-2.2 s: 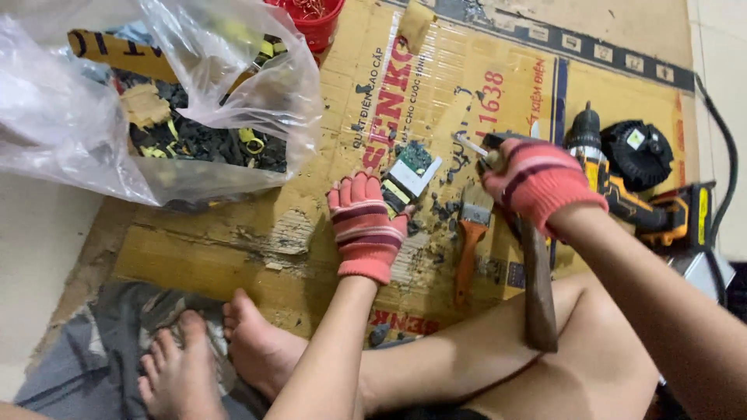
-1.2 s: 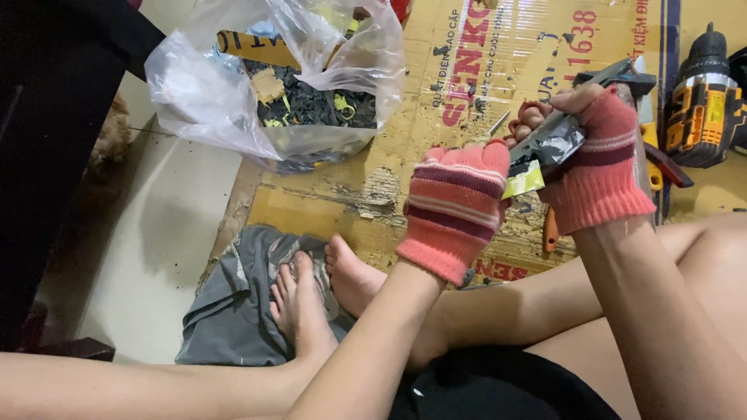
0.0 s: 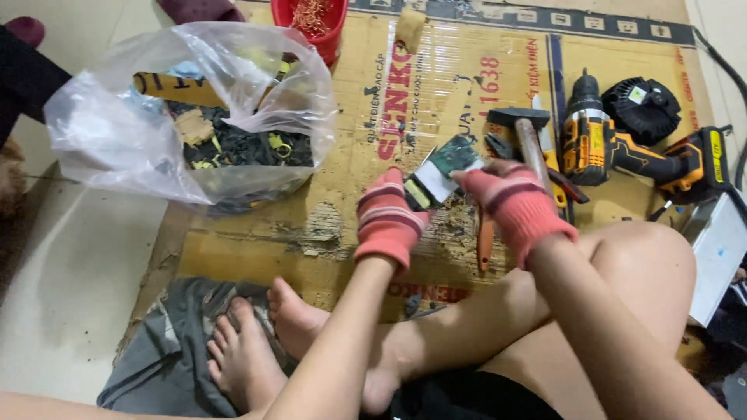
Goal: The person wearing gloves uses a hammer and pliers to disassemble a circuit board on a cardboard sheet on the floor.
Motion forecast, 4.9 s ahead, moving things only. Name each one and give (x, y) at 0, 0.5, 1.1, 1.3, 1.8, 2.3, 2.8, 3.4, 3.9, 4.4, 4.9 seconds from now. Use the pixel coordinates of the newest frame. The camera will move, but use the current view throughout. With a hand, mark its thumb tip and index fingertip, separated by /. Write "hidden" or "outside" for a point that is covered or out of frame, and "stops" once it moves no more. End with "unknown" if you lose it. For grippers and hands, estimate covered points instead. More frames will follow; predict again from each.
green circuit board with yellow transformer: (438, 175) (421, 226) (425, 231) (395, 226) (403, 230) stops
small screwdriver with beige handle: (407, 175) (407, 175) (426, 155) (446, 188) (436, 204) (426, 222) (415, 239) (427, 237) (415, 230) (430, 231) (431, 230)
left hand: (427, 208)/(411, 175) (395, 236)/(403, 201) (397, 250)/(396, 205) (344, 186)/(347, 172) (362, 201)/(359, 181) (356, 204)/(344, 178) (354, 206)/(345, 179) (350, 201)/(346, 175) (356, 205)/(349, 179) stops
right hand: (456, 179)/(474, 178) (524, 202)/(543, 176) (417, 176)/(438, 168) (452, 213)/(454, 190) (415, 249)/(430, 228) (402, 233)/(431, 251) (421, 234)/(434, 237) (434, 235)/(440, 235) (421, 221)/(438, 230) (446, 203)/(455, 228) (445, 210)/(454, 232)

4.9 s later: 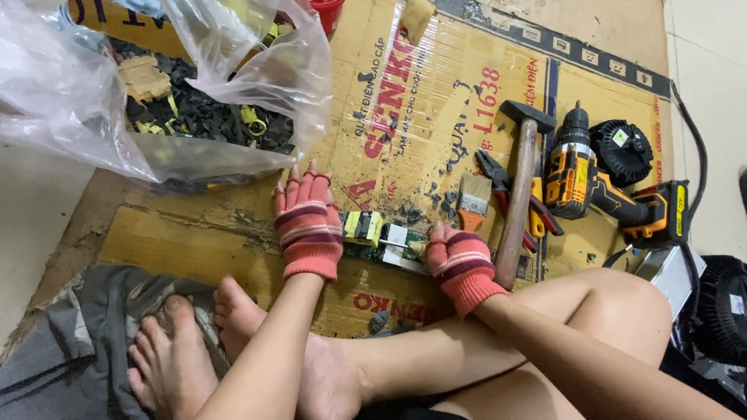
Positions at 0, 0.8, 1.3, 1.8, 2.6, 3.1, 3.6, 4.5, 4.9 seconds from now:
green circuit board with yellow transformer: (383, 238) (387, 241) (387, 237) (398, 236) (384, 196) (369, 198) (384, 199) (392, 201) (389, 196)
small screwdriver with beige handle: (414, 246) (418, 245) (409, 284) (379, 271) hidden hidden hidden (403, 230) (379, 228)
left hand: (331, 207)/(329, 179) (331, 207)/(327, 179) (334, 205)/(329, 178) (348, 198)/(351, 178) (333, 195)/(327, 177) (334, 193)/(327, 180) (329, 200)/(322, 185) (342, 213)/(360, 181) (341, 213)/(345, 182)
right hand: (433, 228)/(435, 250) (439, 222)/(439, 219) (413, 314)/(420, 285) (355, 310)/(369, 307) (394, 262)/(401, 266) (409, 217)/(415, 213) (391, 252)/(400, 237) (410, 250)/(408, 227) (386, 239)/(389, 224)

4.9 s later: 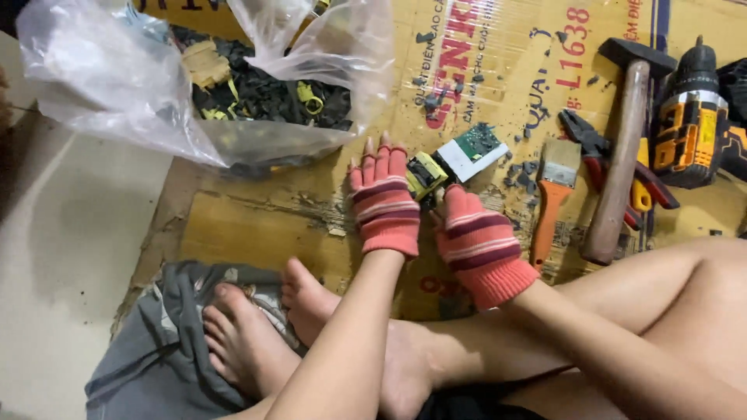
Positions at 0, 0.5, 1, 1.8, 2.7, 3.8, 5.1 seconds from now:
green circuit board with yellow transformer: (451, 162) (442, 159) (418, 157) (416, 168) (457, 163) (432, 176) (431, 190)
small screwdriver with beige handle: (439, 198) hidden hidden hidden (493, 202) (537, 134) (558, 180)
left hand: (397, 182)/(401, 148) (409, 173)/(389, 152) (399, 169)/(383, 154) (377, 179)/(374, 152) (461, 161)/(418, 146) (414, 154)/(383, 183) (439, 178)/(429, 145)
right hand: (447, 210)/(449, 194) (436, 204)/(447, 204) (439, 195)/(441, 189) (448, 208)/(434, 174) (486, 223)/(489, 198) (482, 145)/(496, 135) (540, 187)/(546, 180)

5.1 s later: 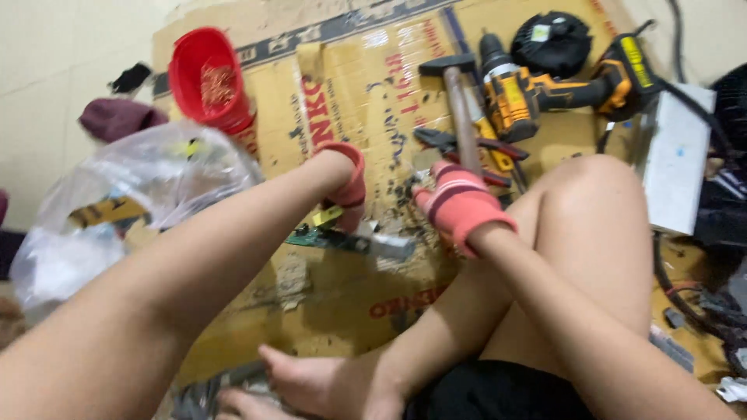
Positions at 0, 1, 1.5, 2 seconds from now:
green circuit board with yellow transformer: (348, 237) (332, 229) (339, 212) (316, 231)
small screwdriver with beige handle: (420, 181) (417, 199) stops
left hand: (335, 229)/(337, 203) (333, 253)/(333, 266) (380, 240)/(353, 241) (342, 260)/(311, 266)
right hand: (417, 191)/(432, 178) (365, 251)/(389, 230) (334, 238)/(364, 229) (413, 171)/(418, 166)

